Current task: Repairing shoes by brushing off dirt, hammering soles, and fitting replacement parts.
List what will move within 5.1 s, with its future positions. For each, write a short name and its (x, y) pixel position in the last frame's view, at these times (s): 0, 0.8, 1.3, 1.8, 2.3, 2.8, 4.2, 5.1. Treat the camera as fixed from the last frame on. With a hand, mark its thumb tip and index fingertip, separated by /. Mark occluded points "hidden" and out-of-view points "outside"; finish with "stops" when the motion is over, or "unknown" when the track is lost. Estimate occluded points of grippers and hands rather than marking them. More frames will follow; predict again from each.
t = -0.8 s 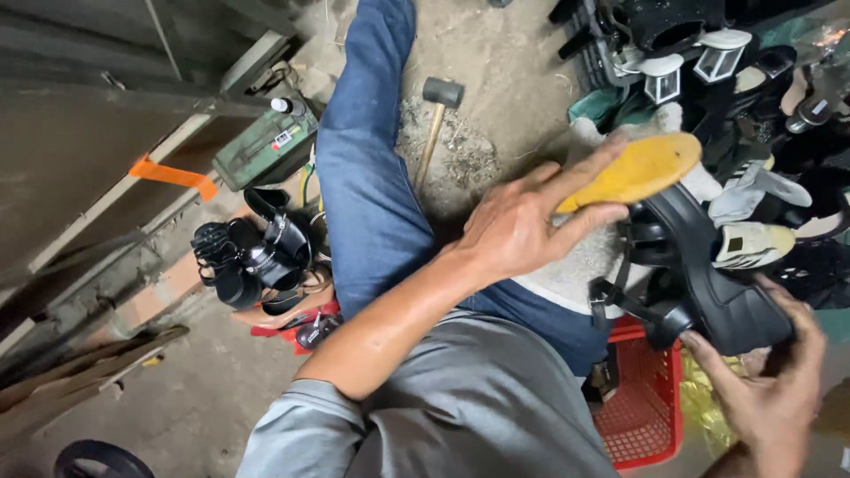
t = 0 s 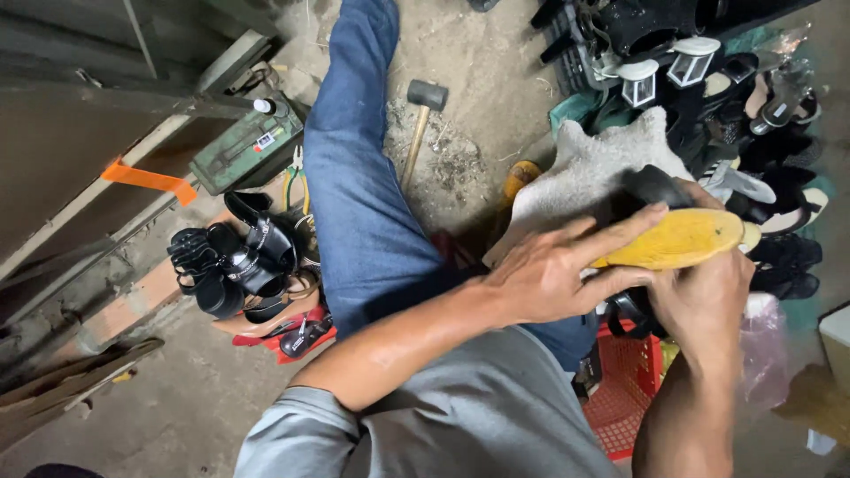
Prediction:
yellow wooden shoe brush: (671, 239) (615, 188) (591, 187) (627, 185) (663, 238) (601, 190) (675, 270) (661, 288)
black strappy platform sandal: (647, 199) (650, 239) (656, 231) (711, 243) (741, 300) (735, 287) (704, 306) (606, 197)
left hand: (639, 284)/(658, 209) (606, 218)/(615, 156) (596, 207)/(598, 159) (615, 224)/(623, 149) (649, 273)/(656, 203) (589, 217)/(583, 170) (651, 296)/(680, 237) (624, 313)/(664, 262)
right hand: (641, 246)/(681, 190) (627, 229)/(683, 184) (640, 224)/(689, 186) (696, 275)/(766, 232) (722, 327)/(793, 273) (741, 325)/(815, 280) (786, 345)/(706, 289) (669, 268)/(628, 247)

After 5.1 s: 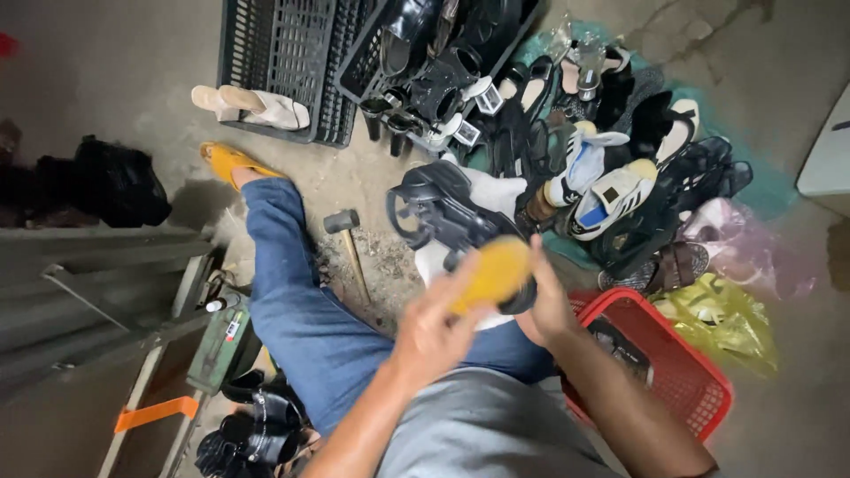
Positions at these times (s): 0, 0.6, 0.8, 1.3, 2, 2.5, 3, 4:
yellow wooden shoe brush: (491, 275) (452, 256) (480, 307) (426, 235) (453, 283) (411, 213) (389, 211) (441, 241)
black strappy platform sandal: (454, 226) (488, 212) (493, 218) (486, 235) (501, 236) (503, 244) (502, 245) (480, 257)
left hand: (486, 308)/(473, 258) (452, 284)/(435, 238) (484, 334)/(481, 284) (437, 267)/(420, 233) (454, 313)/(446, 258) (422, 237)/(395, 197) (395, 237)/(377, 205) (447, 271)/(432, 222)
right hand: (535, 247)/(495, 250) (561, 213)/(515, 204) (560, 223)/(518, 212) (544, 232)/(487, 230) (569, 245)/(523, 237) (566, 232)/(514, 240) (554, 266)/(533, 247) (466, 274)/(477, 201)

